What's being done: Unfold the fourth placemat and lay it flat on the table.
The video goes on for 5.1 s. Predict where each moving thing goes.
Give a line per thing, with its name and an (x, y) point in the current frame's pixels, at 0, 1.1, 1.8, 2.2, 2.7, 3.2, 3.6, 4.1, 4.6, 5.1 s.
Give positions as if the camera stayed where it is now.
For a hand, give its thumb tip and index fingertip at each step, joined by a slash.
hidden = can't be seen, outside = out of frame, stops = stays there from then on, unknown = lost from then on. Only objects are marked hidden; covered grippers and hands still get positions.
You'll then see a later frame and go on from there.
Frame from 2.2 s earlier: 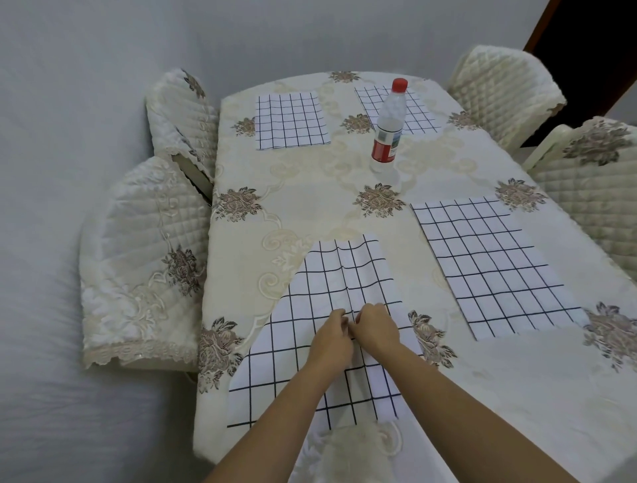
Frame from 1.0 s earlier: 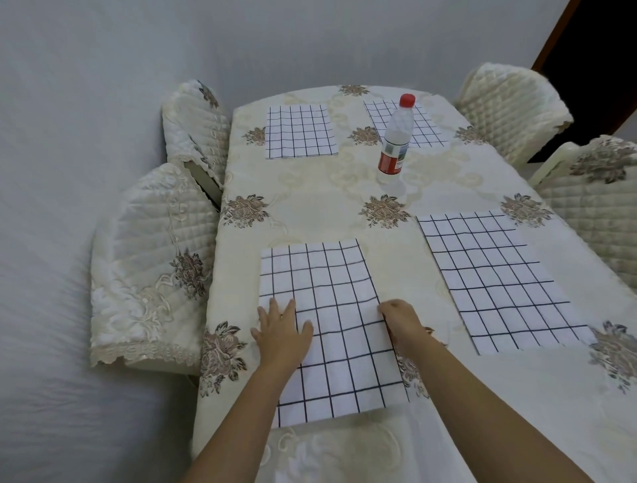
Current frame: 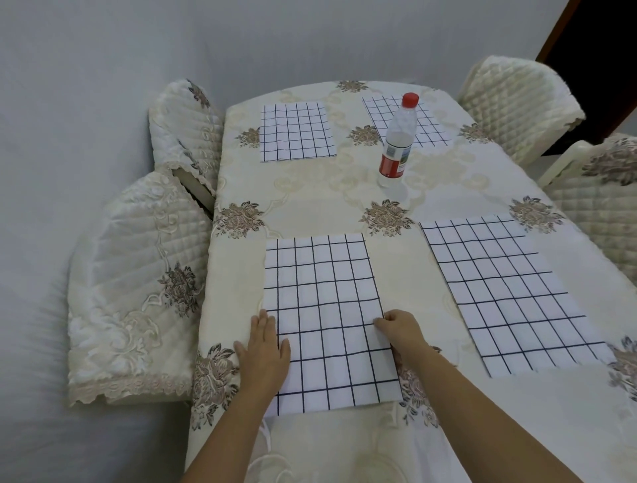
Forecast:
white grid-pattern placemat: (324, 315) (322, 308) (322, 308) (323, 308) (323, 300) (322, 302) (322, 302) (322, 302) (322, 306) (321, 309)
left hand: (282, 335)/(271, 313) (281, 333)/(271, 311) (323, 285)/(322, 280) (320, 262)/(321, 259) (293, 246)/(282, 228) (274, 249)/(262, 230) (303, 240)/(297, 229) (262, 257)/(253, 239) (314, 290)/(309, 278) (284, 298)/(280, 279)
right hand: (377, 320)/(390, 326) (385, 309)/(385, 315) (332, 273)/(330, 272) (333, 253)/(330, 250) (346, 241)/(354, 222) (353, 244)/(363, 226) (324, 243)/(326, 234) (371, 244)/(372, 229) (334, 286)/(332, 272) (361, 287)/(362, 275)

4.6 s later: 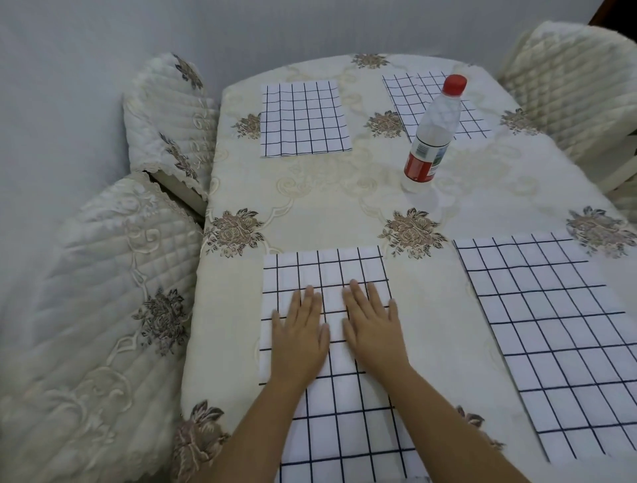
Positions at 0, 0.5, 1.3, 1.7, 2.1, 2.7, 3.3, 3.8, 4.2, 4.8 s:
white grid-pattern placemat: (332, 349) (332, 357) (332, 359) (331, 357) (332, 367) stops
left hand: (323, 328)/(317, 307) (286, 341)/(281, 313) (321, 420)/(313, 372) (297, 440)/(289, 396) outside/(244, 409) (283, 478)/(256, 407) (280, 474)/(258, 412) (277, 467)/(257, 417) stops
right hand: (347, 323)/(345, 300) (382, 330)/(382, 309) (375, 405)/(379, 364) (401, 430)/(407, 385) outside/(432, 412) outside/(432, 415) outside/(426, 416) (420, 478)/(423, 422) (418, 465)/(424, 414) (418, 464)/(423, 413)

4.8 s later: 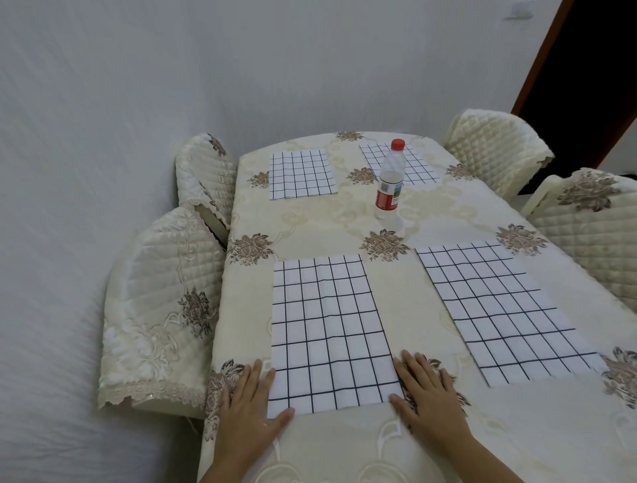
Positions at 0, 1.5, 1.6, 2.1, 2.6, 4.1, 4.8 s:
left hand: (289, 400)/(271, 377) (318, 377)/(307, 353) (303, 371)/(293, 351) (328, 344)/(325, 327) (301, 305)/(298, 290) (283, 273)/(274, 261) (285, 310)/(277, 297)
right hand: (394, 394)/(395, 357) (363, 363)/(368, 330) (378, 351)/(380, 325) (333, 345)/(331, 320) (351, 292)/(355, 282) (354, 261)/(354, 251) (366, 311)/(367, 312)

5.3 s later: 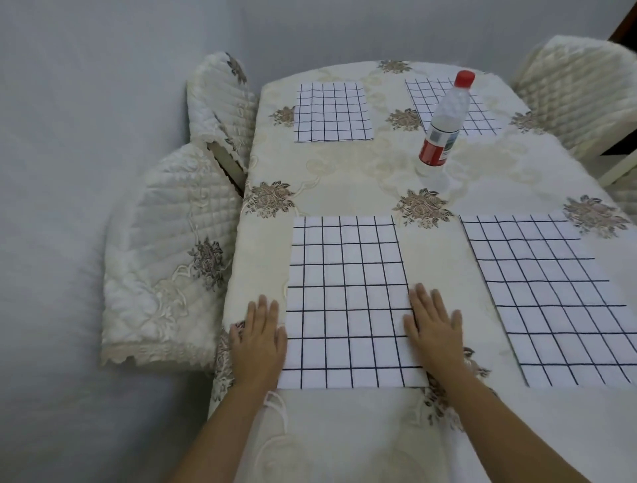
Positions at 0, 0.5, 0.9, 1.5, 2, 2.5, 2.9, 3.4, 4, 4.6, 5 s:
left hand: (282, 326)/(273, 309) (333, 349)/(327, 324) (416, 328)/(389, 291) (582, 384)/(508, 314) (559, 373)/(494, 334) (572, 350)/(507, 327) (540, 298)/(514, 285) (502, 235)/(486, 215) (479, 230)/(449, 215) (488, 261)/(461, 246) (540, 288)/(513, 277)
right hand: (409, 314)/(418, 284) (388, 341)/(387, 317) (452, 322)/(449, 296) (631, 336)/(631, 308) outside/(634, 312) outside/(629, 313) (569, 301)/(552, 286) (526, 231)/(510, 216) (576, 223)/(569, 208) (604, 251)/(586, 232) (559, 279)/(538, 267)

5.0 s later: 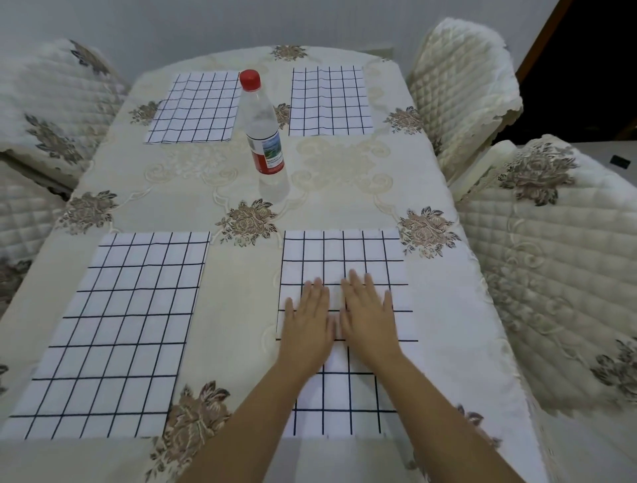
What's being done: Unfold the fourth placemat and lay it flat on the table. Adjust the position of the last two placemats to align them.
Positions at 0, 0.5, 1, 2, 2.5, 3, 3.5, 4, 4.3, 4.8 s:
left hand: (328, 319)/(320, 303) (270, 341)/(257, 310) (289, 386)/(278, 349) (268, 435)/(265, 410) (269, 433)/(269, 403) (263, 443)/(257, 392) (398, 468)/(438, 475) outside outside outside
right hand: (346, 310)/(345, 292) (420, 323)/(424, 299) (387, 381)/(394, 342) (413, 461)/(434, 403) (413, 457)/(431, 404) (419, 457)/(440, 409) outside outside outside outside

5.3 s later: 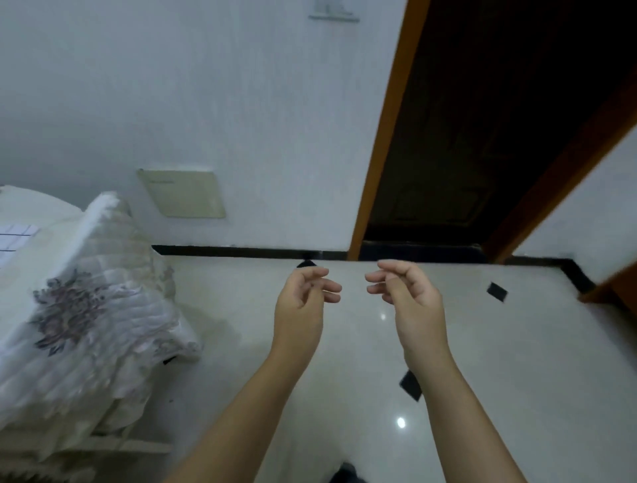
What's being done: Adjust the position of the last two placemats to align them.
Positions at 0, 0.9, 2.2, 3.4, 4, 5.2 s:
white grid-pattern placemat: (14, 241) (14, 241) (14, 241) outside outside outside
left hand: (316, 284)/(330, 272) (171, 120)/(175, 108) outside outside outside outside
right hand: (388, 273)/(376, 263) (204, 101)/(193, 95) outside outside outside outside

